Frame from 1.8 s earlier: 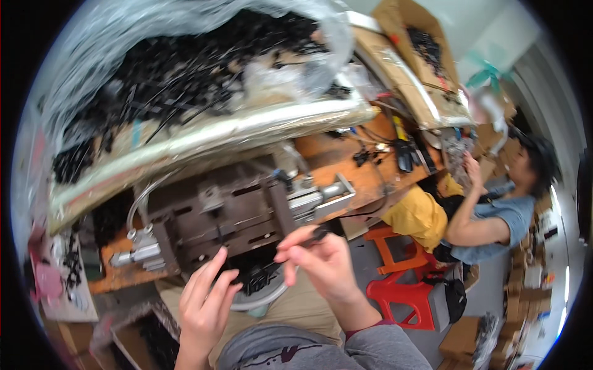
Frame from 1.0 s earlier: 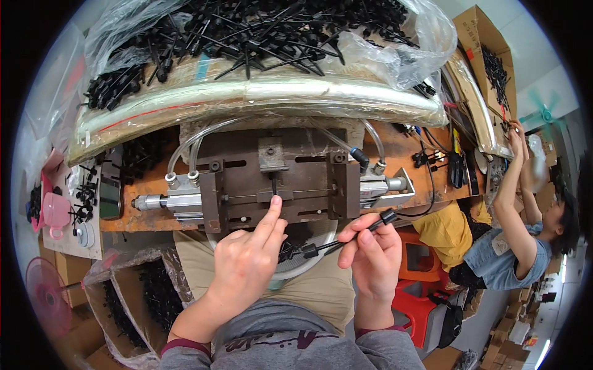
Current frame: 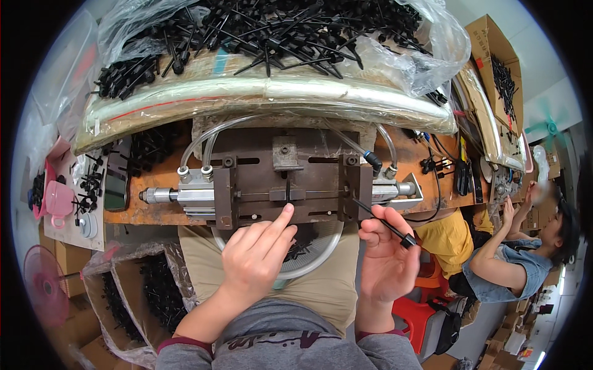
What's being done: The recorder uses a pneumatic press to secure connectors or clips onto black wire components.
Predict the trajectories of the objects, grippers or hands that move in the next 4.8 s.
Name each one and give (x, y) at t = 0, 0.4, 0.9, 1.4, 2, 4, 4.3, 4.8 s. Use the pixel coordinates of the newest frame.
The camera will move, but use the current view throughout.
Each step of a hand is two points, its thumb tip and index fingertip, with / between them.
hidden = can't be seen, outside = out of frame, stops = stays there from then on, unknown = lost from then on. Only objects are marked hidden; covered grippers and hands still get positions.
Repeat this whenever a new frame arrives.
black plastic stem with round head: (386, 224) (370, 241) (326, 210) (290, 187) (289, 184) hidden hidden hidden
black plastic stem with round head: hidden hidden hidden hidden hidden (341, 14) (337, 119) (306, 267)
left hand: (288, 244)/(289, 230) (291, 238)/(292, 225) (288, 249)/(289, 235) (299, 295)/(289, 272) (304, 297)/(299, 291) (278, 287)/(285, 271) (277, 287)/(281, 264) (280, 289)/(291, 275)
right hand: (416, 246)/(390, 207) (350, 267)/(375, 239) (317, 254)/(322, 241) (301, 243)/(296, 227) (296, 239)/(295, 229) (360, 38)/(369, 35) (370, 129)/(363, 122) (336, 252)/(331, 248)

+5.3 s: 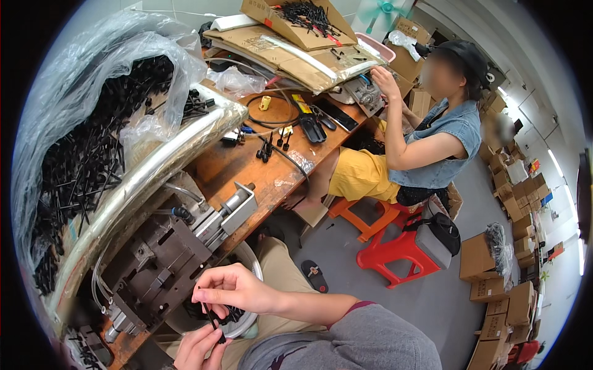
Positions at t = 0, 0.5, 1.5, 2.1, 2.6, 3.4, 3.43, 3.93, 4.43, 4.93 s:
black plastic stem with round head: (212, 320) (215, 312) hidden hidden (196, 340) (281, 136) (277, 137) hidden hidden hidden
left hand: (219, 343)/(219, 329) (236, 341)/(224, 332) unknown
right hand: (200, 295)/(196, 300) (210, 284)/(198, 294) (215, 279)/(211, 273) unknown

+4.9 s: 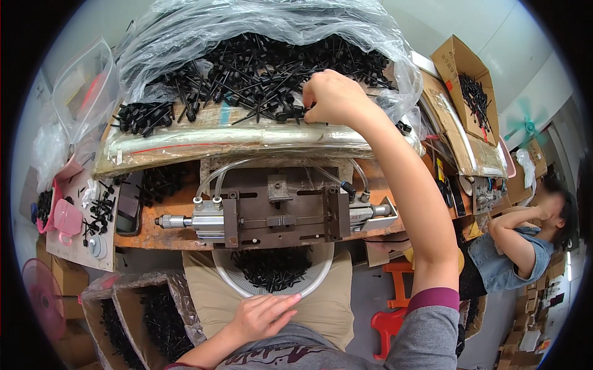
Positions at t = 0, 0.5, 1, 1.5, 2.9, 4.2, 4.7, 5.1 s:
black plastic stem with round head: hidden hidden hidden (293, 265) (281, 226) hidden hidden hidden
bunch of black plastic stems: (298, 111) (299, 101) (342, 127) (321, 262) (328, 248) (351, 247) (348, 253) (357, 250)
black plastic stem with round head: hidden hidden hidden hidden hidden (349, 248) (348, 256) (332, 263)
left hand: (292, 311)/(296, 294) (293, 313)/(298, 298) (267, 285)/(261, 262) (282, 283)/(286, 259) (306, 273)/(299, 255) (275, 265)/(276, 256) (277, 260)/(276, 253) (278, 260)/(277, 250)
right hand: (311, 118)/(313, 107) (302, 110)/(293, 98) (334, 117)/(328, 108) (321, 272)/(298, 248) (317, 257)/(325, 243) (359, 257)/(370, 241) (343, 260)/(356, 250) (322, 268)/(331, 265)

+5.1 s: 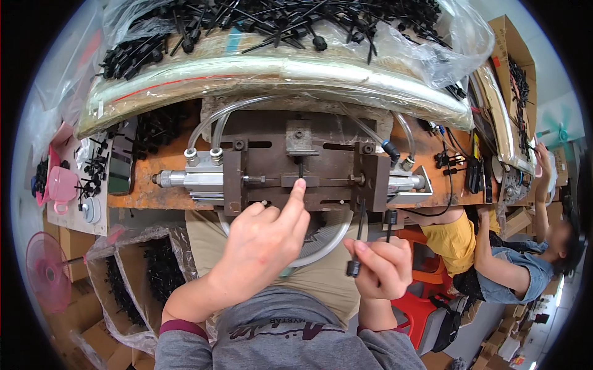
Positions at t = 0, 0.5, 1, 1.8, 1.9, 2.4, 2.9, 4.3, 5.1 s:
bunch of black plastic stems: (389, 231) (373, 252) (349, 242) (346, 243) (351, 238) (340, 225) (318, 242) (300, 177) (302, 169)
black plastic stem with round head: (358, 242) (336, 249) (323, 262) (327, 251) (320, 245) (294, 218) (253, 290) (304, 267) (310, 255)
left hand: (291, 229)/(291, 218) (308, 291)/(319, 273) (300, 296)/(311, 281) (297, 294)/(306, 279) (292, 287)/(301, 273) (290, 263)/(293, 245) (299, 284)/(304, 264) (294, 235)/(298, 219) (297, 227)/(298, 214)
right hand: (343, 246)/(357, 247) (342, 239)/(349, 226) (342, 231)/(327, 235) (340, 237)/(323, 229) (341, 240)/(329, 223) (334, 231)/(329, 211) (316, 237)/(310, 232) (364, 251)/(358, 229) outside

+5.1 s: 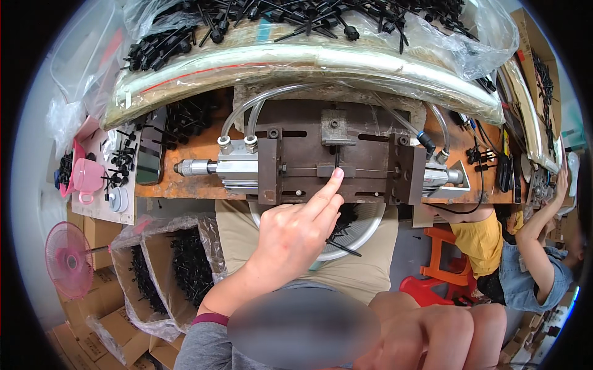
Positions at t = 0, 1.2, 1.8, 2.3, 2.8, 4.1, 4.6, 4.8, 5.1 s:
black plastic stem with round head: (343, 248) (292, 238) hidden hidden hidden (488, 152) (482, 154) (488, 161) hidden
left hand: (331, 219)/(332, 205) (281, 257)/(288, 256) unknown
right hand: outside (308, 212)/(300, 208) (120, 130)/(123, 117) (283, 266)/(278, 258) (314, 265)/(309, 257) (485, 155)/(485, 156) (485, 141)/(495, 140) (502, 152)/(509, 149) (492, 130)/(497, 123)

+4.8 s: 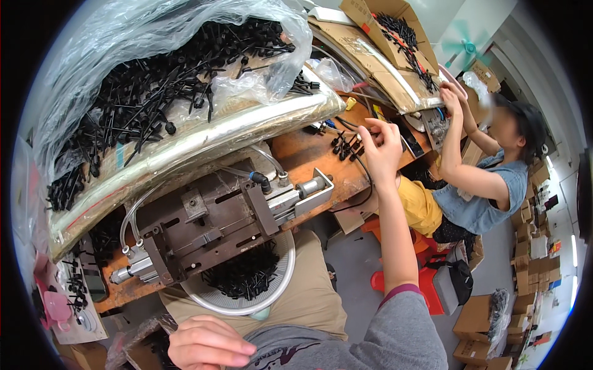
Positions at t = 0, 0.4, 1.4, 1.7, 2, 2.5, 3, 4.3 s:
bunch of black plastic stems: hidden hidden hidden (148, 124) (179, 105) (186, 80) (218, 194) (161, 289)
left hand: outside/(243, 361) (257, 333)/(265, 325) (258, 326)/(262, 319) (249, 331)/(227, 317) (252, 331)/(225, 318) (255, 328)/(238, 315) (214, 298)/(183, 270) (159, 296)/(175, 279)
right hand: (360, 130)/(367, 122) (292, 135)/(290, 128) (155, 134)/(136, 116) (158, 132)/(150, 116) (162, 106)/(166, 95) (186, 82)/(182, 78) (211, 183)/(212, 177) (227, 277)/(223, 263)

